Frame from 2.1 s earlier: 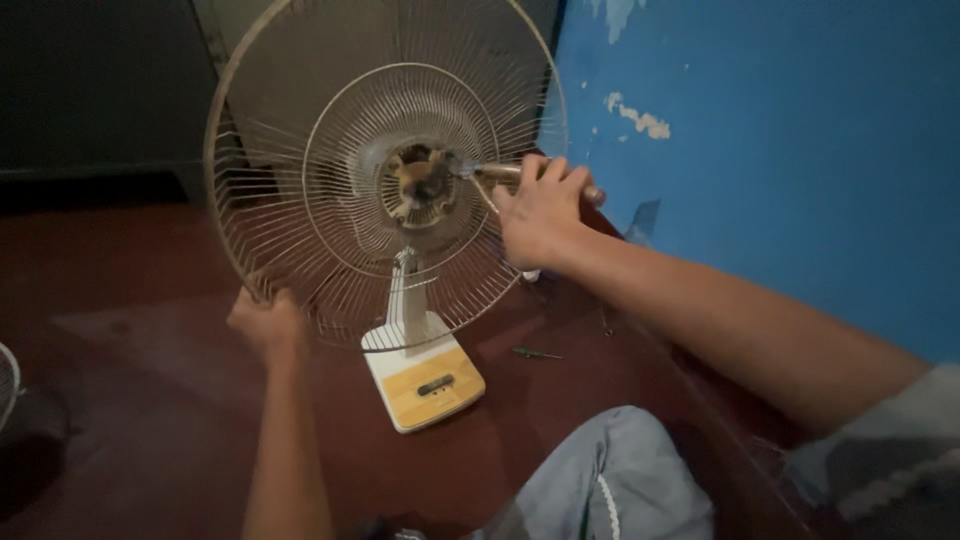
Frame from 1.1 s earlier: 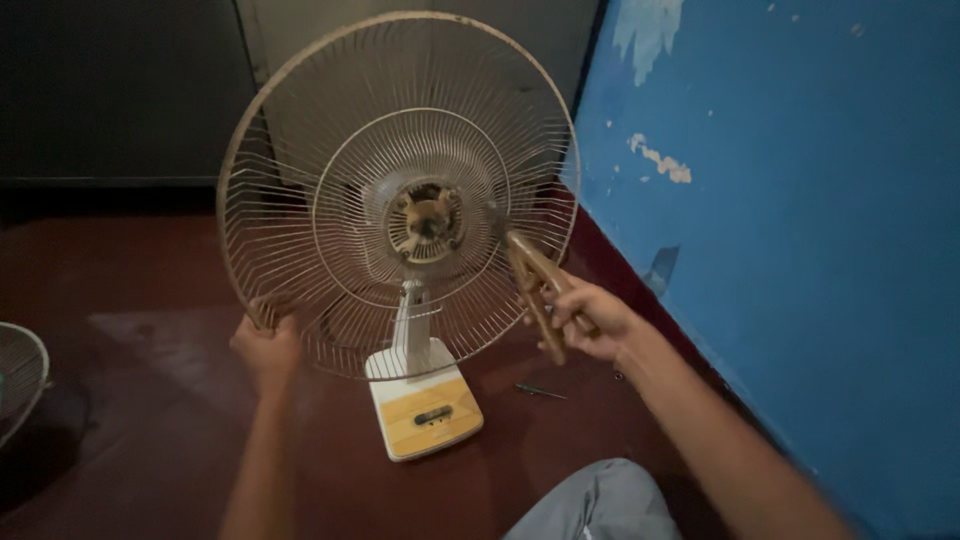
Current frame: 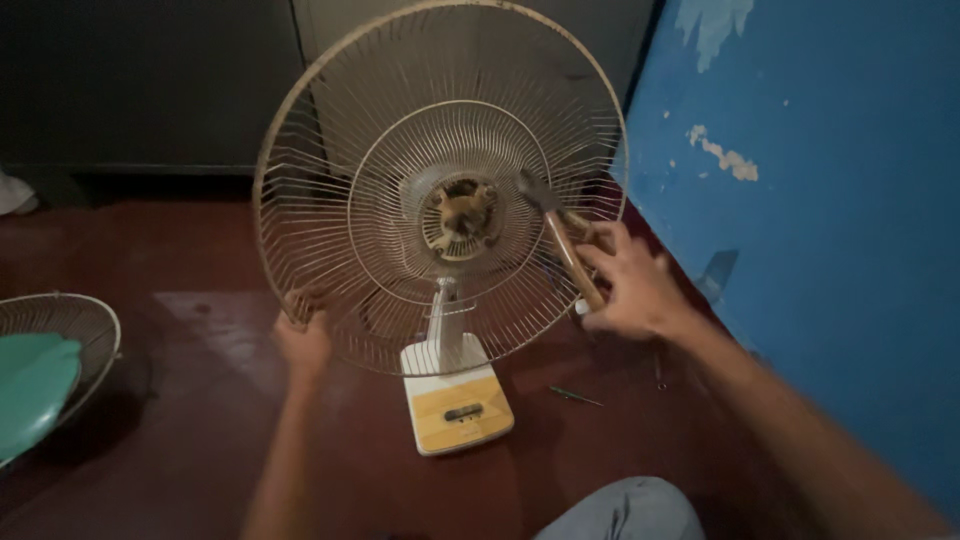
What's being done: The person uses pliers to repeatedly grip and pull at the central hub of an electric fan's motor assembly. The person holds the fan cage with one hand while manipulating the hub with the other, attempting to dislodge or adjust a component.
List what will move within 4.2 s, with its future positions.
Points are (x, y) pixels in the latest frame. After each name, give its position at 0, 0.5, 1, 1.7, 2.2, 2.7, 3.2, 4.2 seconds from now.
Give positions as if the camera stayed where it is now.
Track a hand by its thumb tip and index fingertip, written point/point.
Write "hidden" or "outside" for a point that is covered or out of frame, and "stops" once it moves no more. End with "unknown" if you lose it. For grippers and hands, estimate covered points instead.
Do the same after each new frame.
pliers with tan handles: (564, 237) (558, 222) (551, 217) (549, 216) (533, 212) (525, 210) (526, 219) (527, 240)
left hand: (322, 311)/(318, 289) (320, 312)/(318, 289) (321, 308)/(321, 290) (326, 315)/(324, 299) (326, 310)/(322, 287) (329, 310)/(326, 290) (330, 307)/(325, 282) (323, 312)/(298, 298)
right hand: (585, 330)/(570, 254) (604, 306)/(577, 238) (603, 297)/(573, 233) (598, 299)/(569, 231) (576, 298)/(563, 241) (551, 299)/(556, 268) (538, 292)/(548, 263) (536, 289)/(557, 232)

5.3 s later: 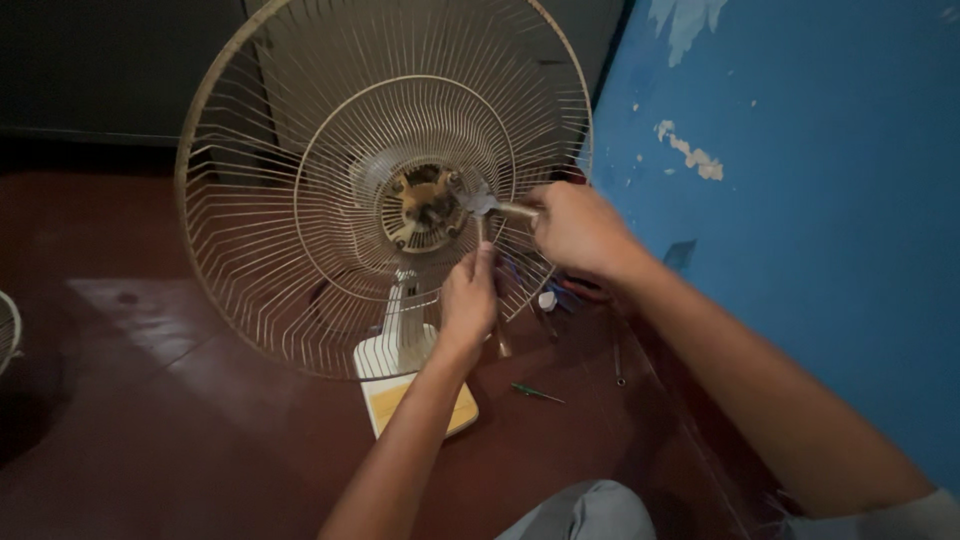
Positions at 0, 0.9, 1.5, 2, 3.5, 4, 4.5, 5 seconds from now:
pliers with tan handles: (499, 219) (496, 227) (496, 236) (494, 237) (495, 251) (491, 250) (507, 198) (498, 197)
left hand: (487, 242)/(500, 264) (482, 233)/(503, 260) (485, 224)/(506, 249) (482, 238)/(503, 264) (470, 211)/(512, 218) (454, 225)/(488, 204) (504, 193)/(532, 190) (546, 215)/(539, 183)
right hand: (545, 223)/(525, 203) (535, 238)/(509, 210) (520, 253)/(503, 216) (533, 238)/(510, 210) (520, 273)/(510, 222) (483, 246)/(494, 206) (515, 248)/(484, 178) (523, 250)/(467, 189)

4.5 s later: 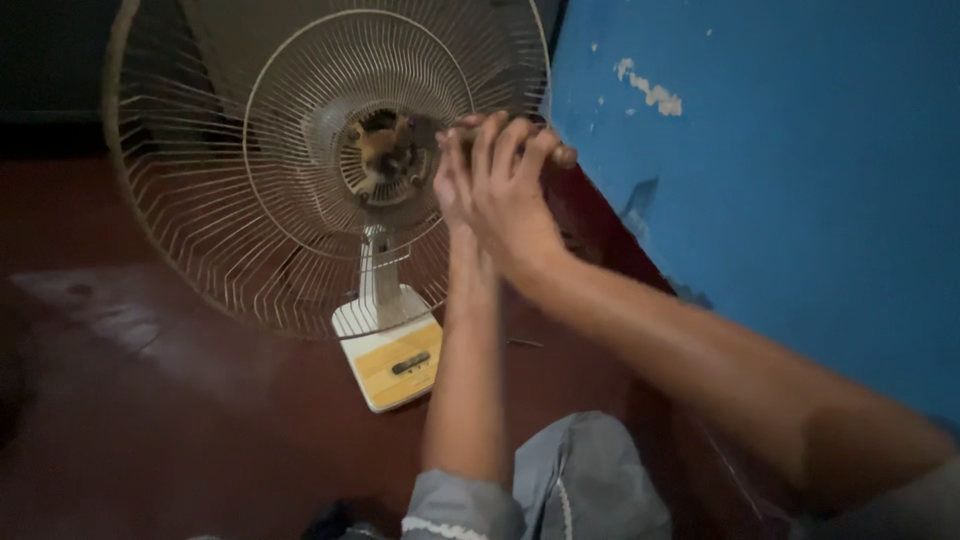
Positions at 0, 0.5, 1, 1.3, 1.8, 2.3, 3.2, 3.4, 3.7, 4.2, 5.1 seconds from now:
pliers with tan handles: (477, 141) (468, 140) (476, 137) (482, 133) (476, 170) (491, 189) (488, 166) (489, 163) (488, 157) (483, 134) (470, 119)
left hand: (473, 138)/(501, 133) (518, 155)/(509, 123) (519, 147)/(530, 124) (506, 169)/(510, 128) (479, 162)/(461, 155) (482, 160)/(494, 173) (465, 143)/(501, 137) (461, 140)/(499, 133) (457, 134)/(494, 122) (446, 128)/(490, 103) (447, 115)/(477, 95)
right hand: (490, 190)/(452, 117) (499, 192)/(435, 132) (487, 207)/(458, 119) (487, 197)/(484, 114) (493, 243)/(483, 150) (491, 268)/(504, 181) (525, 253)/(506, 153) (518, 253)/(506, 155) (523, 242)/(497, 150) (516, 229)/(489, 136) (516, 197)/(449, 98)

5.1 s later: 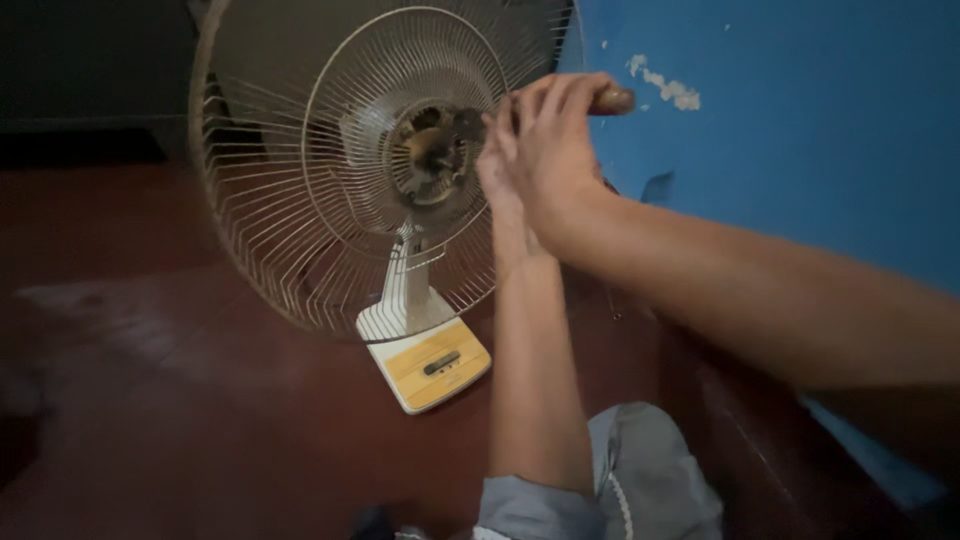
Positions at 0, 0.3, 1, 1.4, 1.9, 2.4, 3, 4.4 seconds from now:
pliers with tan handles: (525, 114) (527, 108) (536, 146) (524, 184) (541, 169) (551, 156) (552, 145) (533, 139)
left hand: (496, 111)/(523, 91) (494, 108)/(524, 89) (509, 118)/(529, 127) (510, 147)/(515, 154) (514, 134)/(542, 144) (515, 127)/(546, 131) (507, 116)/(550, 107) (498, 131)/(531, 126)
right hand: (579, 192)/(513, 92) (571, 209)/(514, 101) (564, 217)/(541, 129) (555, 255)/(552, 162) (573, 237)/(565, 131) (585, 222)/(566, 125) (582, 210)/(556, 118) (535, 212)/(520, 131)

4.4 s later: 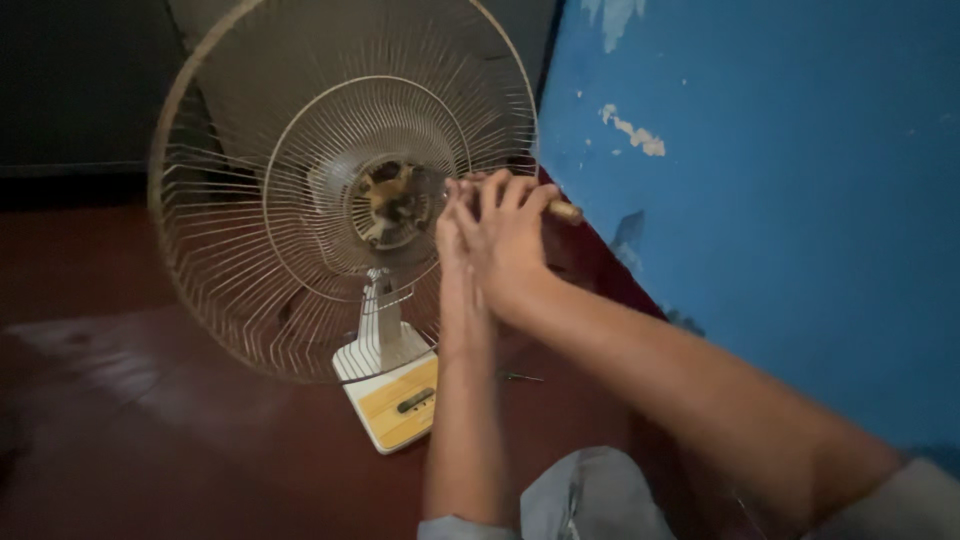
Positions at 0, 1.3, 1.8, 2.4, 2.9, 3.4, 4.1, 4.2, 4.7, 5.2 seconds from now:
pliers with tan handles: (483, 192) (479, 212) (475, 251) (470, 222) (481, 215) (485, 215) (481, 216) (480, 214) (481, 213) (491, 190)
left hand: (454, 183)/(487, 178) (463, 190)/(470, 207) (464, 213)/(475, 228) (446, 197)/(475, 210) (440, 193)/(482, 201) (437, 192)/(484, 198) (439, 185)/(478, 195) (437, 185)/(477, 194) (448, 176)/(475, 198) (467, 182)/(484, 189)
right hand: (480, 261)/(464, 187) (510, 285)/(471, 189) (480, 307)/(488, 224) (504, 218)/(471, 184) (518, 213)/(484, 183) (513, 211)/(480, 181) (503, 216)/(475, 181) (496, 218)/(477, 180) (488, 215)/(472, 182) (516, 269)/(483, 187)

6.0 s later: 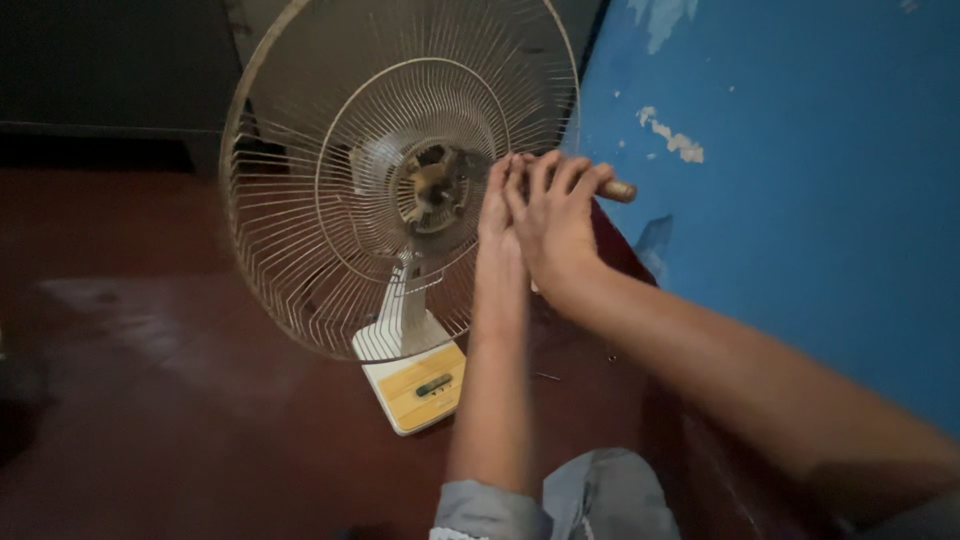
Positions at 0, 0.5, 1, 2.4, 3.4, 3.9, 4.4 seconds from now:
pliers with tan handles: (533, 174) (535, 164) (536, 174) (443, 313) (425, 328) (432, 317) (364, 282)
left hand: (508, 157)/(523, 161) (522, 145)/(532, 145) (525, 149)/(539, 156) (460, 315)/(443, 311) (382, 293)/(421, 285) (397, 280)/(428, 273) (390, 271)/(377, 272)
right hand: (540, 224)/(521, 159) (529, 213)/(522, 154) (515, 246)/(525, 166) (461, 157)/(468, 149) (433, 316)/(434, 295) (433, 314)/(433, 303) (434, 242)/(435, 229)

